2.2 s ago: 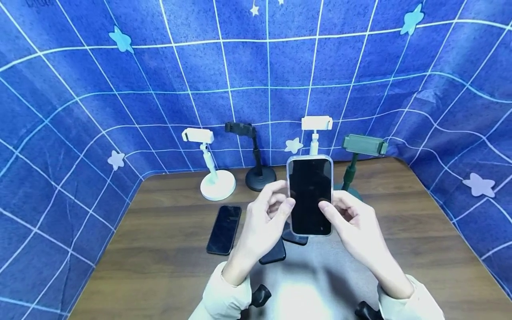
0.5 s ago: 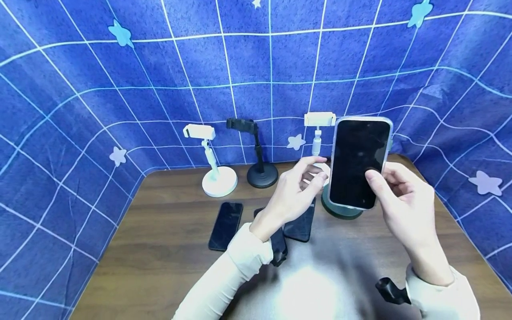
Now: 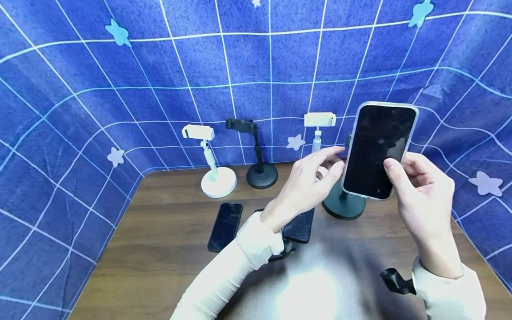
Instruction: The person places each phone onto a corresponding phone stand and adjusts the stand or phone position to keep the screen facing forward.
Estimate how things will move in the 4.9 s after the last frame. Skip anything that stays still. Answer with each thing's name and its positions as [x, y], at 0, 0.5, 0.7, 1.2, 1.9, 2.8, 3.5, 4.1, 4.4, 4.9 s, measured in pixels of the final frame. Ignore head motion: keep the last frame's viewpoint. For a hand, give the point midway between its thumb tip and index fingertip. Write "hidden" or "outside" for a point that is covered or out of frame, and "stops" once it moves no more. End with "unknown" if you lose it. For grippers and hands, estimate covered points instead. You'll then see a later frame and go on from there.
phone in a clear case: [378, 151] [392, 146] [394, 146] [387, 143] [383, 141] [381, 139] stops
left hand: [338, 157] [345, 138] [348, 135] [348, 135] [347, 133] [355, 134] stops
right hand: [382, 165] [398, 164] [399, 163] [388, 153] [384, 147] [385, 143] [383, 145] [388, 146] [386, 147] [391, 146]

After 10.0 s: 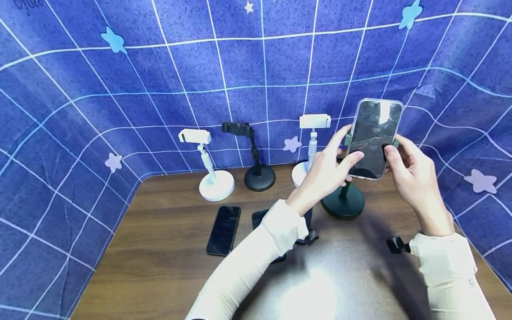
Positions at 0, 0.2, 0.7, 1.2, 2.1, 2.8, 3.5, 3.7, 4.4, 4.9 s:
left hand: [352, 139] [346, 150] [337, 184] [310, 194] [280, 192] [293, 181] [302, 183] [306, 185] [305, 184] [301, 184]
right hand: [383, 140] [381, 148] [371, 180] [342, 191] [315, 175] [311, 155] [308, 144] [309, 142] [306, 144] [306, 147]

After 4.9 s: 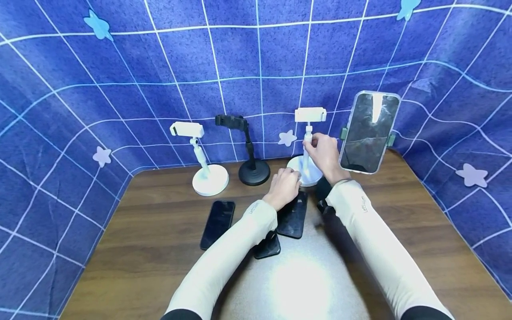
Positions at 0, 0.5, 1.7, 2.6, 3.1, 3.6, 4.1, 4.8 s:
white phone stand: [307, 144] [307, 145] [299, 151] [295, 159] [294, 161] [292, 162] stops
left hand: [295, 179] [291, 181] [285, 188] [280, 196] [279, 198] [276, 200] [275, 202] [279, 209]
right hand: [301, 141] [301, 142] [294, 152] [289, 160] [290, 162] [288, 164] [288, 165] [290, 173]

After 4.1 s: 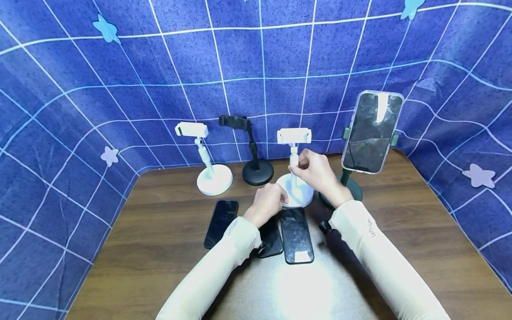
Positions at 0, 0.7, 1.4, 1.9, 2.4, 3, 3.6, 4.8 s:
black smartphone: [297, 235] [297, 235] [297, 235] [297, 235] [296, 235] [293, 233] [295, 237] [276, 224]
left hand: [279, 202] [282, 208] [277, 206] [276, 206] [282, 213] [283, 213] [283, 210] [277, 194]
right hand: [291, 165] [293, 173] [302, 209] [310, 235] [305, 250] [300, 256] [301, 255] [293, 238]

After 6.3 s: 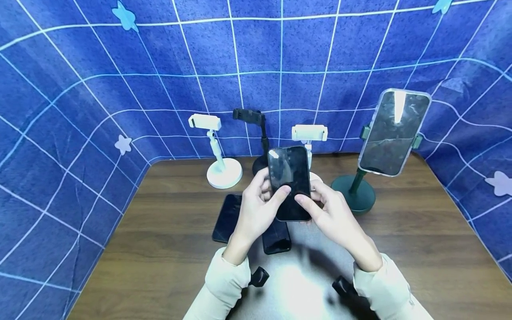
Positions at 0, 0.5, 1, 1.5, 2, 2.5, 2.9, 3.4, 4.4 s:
black smartphone: [290, 184] [304, 175] [299, 174] [298, 172] [300, 175] [294, 181] [293, 182] [292, 182] [298, 182]
left hand: [280, 178] [294, 194] [292, 193] [290, 193] [290, 194] [273, 183] [273, 181] [272, 183] [287, 191]
right hand: [291, 192] [304, 187] [298, 189] [295, 194] [299, 196] [295, 192] [293, 195] [291, 197] [303, 189]

